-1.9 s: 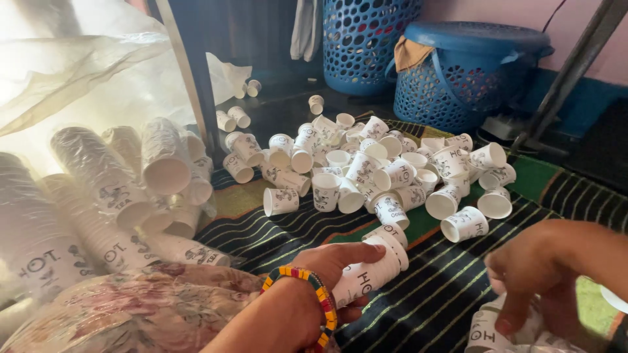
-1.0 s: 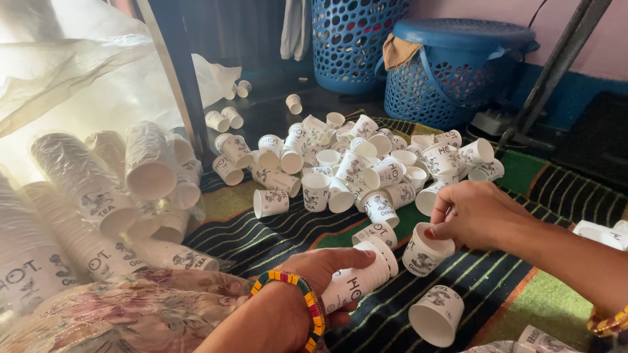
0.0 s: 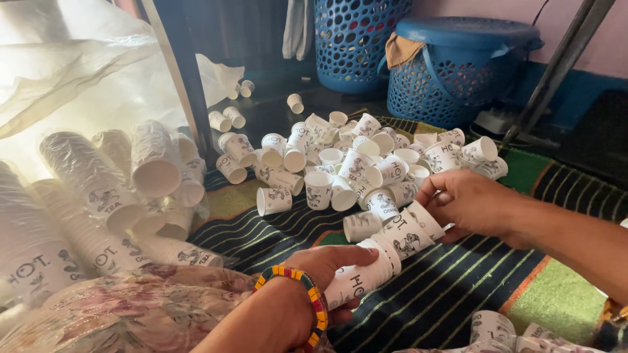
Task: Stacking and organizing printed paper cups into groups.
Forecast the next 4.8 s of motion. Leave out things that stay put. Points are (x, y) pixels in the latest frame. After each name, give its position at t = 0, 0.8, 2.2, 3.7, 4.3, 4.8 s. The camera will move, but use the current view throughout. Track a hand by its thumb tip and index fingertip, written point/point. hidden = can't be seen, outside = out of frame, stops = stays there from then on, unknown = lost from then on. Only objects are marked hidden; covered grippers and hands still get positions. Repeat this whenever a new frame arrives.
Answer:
stack of nested paper cups: (359, 273) (363, 265) (362, 270) (369, 262) (366, 286) (359, 284)
printed paper cup: (493, 331) (493, 331) (414, 218) hidden hidden hidden
printed paper cup: (362, 227) (362, 227) (362, 227) (362, 227) (362, 227) (387, 237)
printed paper cup: (461, 210) (461, 210) (461, 210) (461, 210) (461, 210) (444, 211)
left hand: (374, 251)/(366, 266) (377, 248)/(369, 260) (373, 247)/(363, 264) (373, 242)/(363, 255) (379, 263)/(379, 263) (370, 260)/(368, 257)
right hand: (414, 211)/(418, 212) (405, 242)/(422, 257) (421, 218)/(398, 213) (398, 241)/(385, 241) (390, 237)/(388, 239) (389, 224)/(388, 221)

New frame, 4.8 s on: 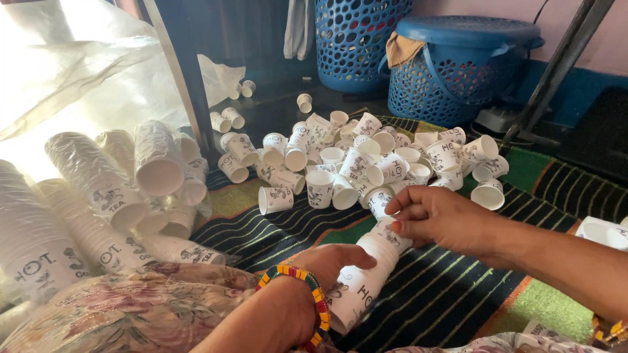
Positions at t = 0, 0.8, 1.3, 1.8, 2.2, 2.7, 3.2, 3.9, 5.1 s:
stack of nested paper cups: (360, 284) (366, 294) (363, 292) (366, 293) (371, 291) (366, 289) (376, 278) (377, 276) (373, 284)
printed paper cup: (448, 209) (429, 212) (396, 235) hidden hidden hidden hidden hidden hidden
printed paper cup: hidden hidden hidden hidden hidden hidden (582, 226) (440, 204) hidden
printed paper cup: hidden hidden hidden hidden (608, 275) (608, 275) (625, 285) (414, 282) (414, 282)
printed paper cup: (599, 232) (599, 232) (599, 232) (599, 232) (599, 232) (599, 232) (577, 253) (469, 248) (469, 248)
left hand: (371, 260)/(369, 257) (385, 266)/(370, 248) (384, 261)/(375, 259) (385, 263)/(371, 248) (387, 269)/(370, 244) (382, 267)/(363, 246) (394, 261)/(377, 243) (392, 252)/(377, 233) (389, 261)/(385, 239)
right hand: (391, 224)/(390, 221) (431, 209)/(428, 211) (398, 224)/(399, 221) (389, 240)/(387, 242) (463, 160)/(463, 165) unknown

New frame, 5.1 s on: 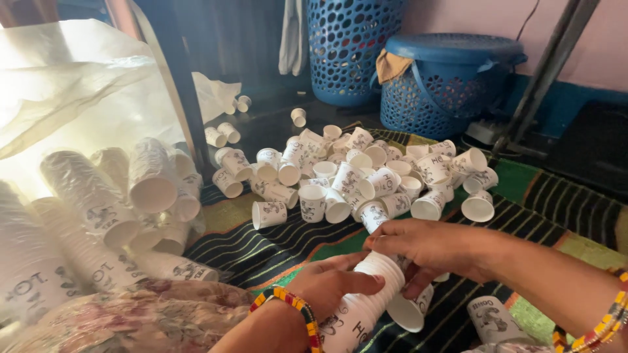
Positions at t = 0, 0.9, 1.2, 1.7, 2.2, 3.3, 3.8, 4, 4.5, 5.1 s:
stack of nested paper cups: (361, 302) (351, 282) (349, 284) (348, 285) (372, 292) (389, 295) (360, 295) stops
printed paper cup: (410, 308) (410, 308) (378, 294) (392, 281) (407, 270) hidden hidden hidden hidden hidden
printed paper cup: (456, 264) (456, 264) hidden hidden hidden (414, 273) hidden hidden hidden hidden
printed paper cup: (494, 322) (494, 322) (494, 322) (494, 322) (494, 322) (494, 322) (494, 322) (494, 322) (494, 322) (475, 314)
left hand: (377, 280)/(374, 256) (357, 279)/(343, 243) (353, 279)/(344, 252) (352, 282)/(342, 255) (376, 300)/(371, 270) (393, 304)/(389, 255) (370, 289)/(357, 252) (371, 296)/(356, 260) (377, 292)/(361, 259) (376, 295)/(361, 259)
right hand: (366, 240)/(368, 259) (386, 297)/(392, 269) (378, 301)/(385, 283) (387, 274)/(389, 257) (401, 268)/(395, 267) (392, 291)/(390, 299) (399, 268)/(408, 239) (402, 302)/(398, 267) (426, 242)/(443, 211) (466, 306)/(480, 277)

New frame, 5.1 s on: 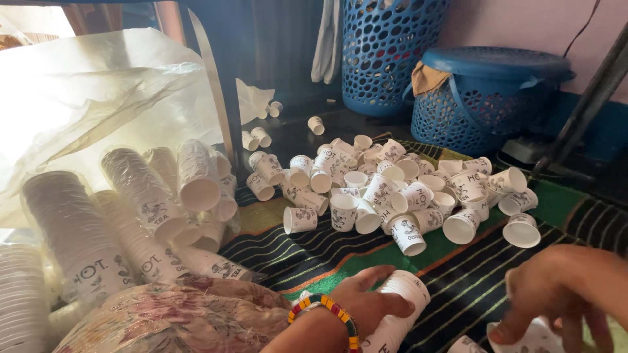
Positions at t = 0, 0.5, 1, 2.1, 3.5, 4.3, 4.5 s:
stack of nested paper cups: (394, 312) (393, 311) (390, 314) (400, 316) (403, 311) (380, 295) (387, 298)
printed paper cup: (520, 338) (472, 284) (434, 261) hidden hidden hidden hidden
printed paper cup: hidden hidden hidden outside hidden (449, 247) (447, 239)
left hand: (410, 309)/(394, 272) (409, 309)/(392, 275) (407, 308)/(391, 271) (417, 309)/(401, 267) (418, 313)/(402, 275) (398, 268)/(379, 240) (403, 277)/(386, 243)
right hand: (502, 333)/(518, 305) (459, 280)/(455, 261) (430, 238)/(429, 229) (406, 242)/(400, 261) unknown

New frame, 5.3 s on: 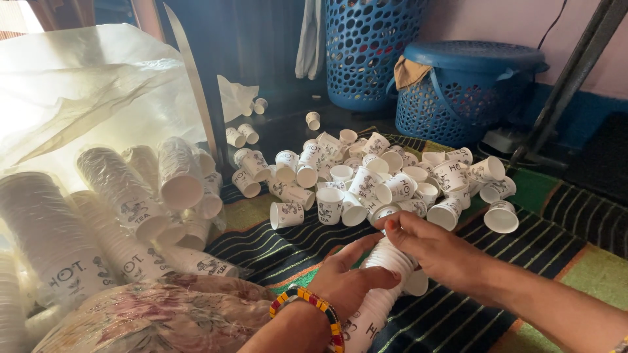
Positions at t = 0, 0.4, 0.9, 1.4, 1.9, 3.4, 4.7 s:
stack of nested paper cups: (375, 294) (365, 296) stops
printed paper cup: (414, 282) (414, 282) (396, 270) (396, 264) (387, 227) hidden hidden
left hand: (393, 279)/(380, 240) (389, 271)/(368, 232) (385, 267)/(359, 231) (388, 275)/(361, 235) (394, 280)/(366, 237) (391, 277)/(363, 237) (389, 279)/(364, 239)
right hand: (384, 223)/(377, 227) (393, 209)/(385, 212) (394, 286)/(392, 250) (396, 270)/(406, 263) (397, 214)/(396, 231) (401, 240)/(398, 217) (396, 220)/(399, 219)

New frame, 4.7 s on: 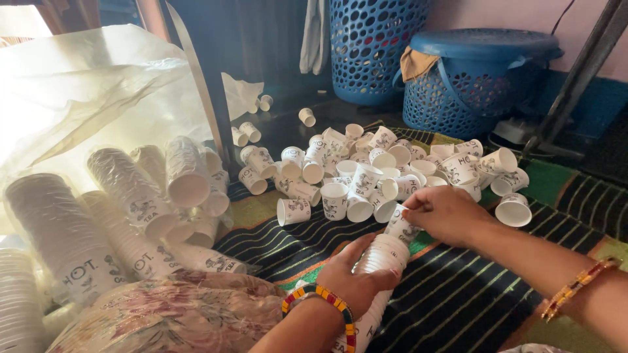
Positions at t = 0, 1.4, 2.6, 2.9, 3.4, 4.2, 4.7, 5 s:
stack of nested paper cups: (371, 292) (374, 289) (373, 288) (372, 286) (374, 280) (378, 270) (374, 275) (372, 275)
printed paper cup: (513, 210) (513, 207) (397, 205) (398, 210) hidden hidden hidden hidden
printed paper cup: hidden (423, 213) hidden hidden hidden (418, 210) (406, 198) (396, 211)
left hand: (397, 276)/(371, 235) (399, 272)/(368, 235) (399, 270)/(370, 234) (398, 265)/(367, 232) (398, 263)/(369, 229) (399, 270)/(372, 233) (396, 266)/(368, 235) (393, 265)/(364, 234)
right hand: (403, 216)/(407, 214) (496, 225)/(511, 211) (393, 189)/(378, 184) (396, 192)/(381, 191) (390, 199)/(381, 213) (402, 202)/(396, 202) (406, 195)/(407, 187) (392, 203)/(383, 194)

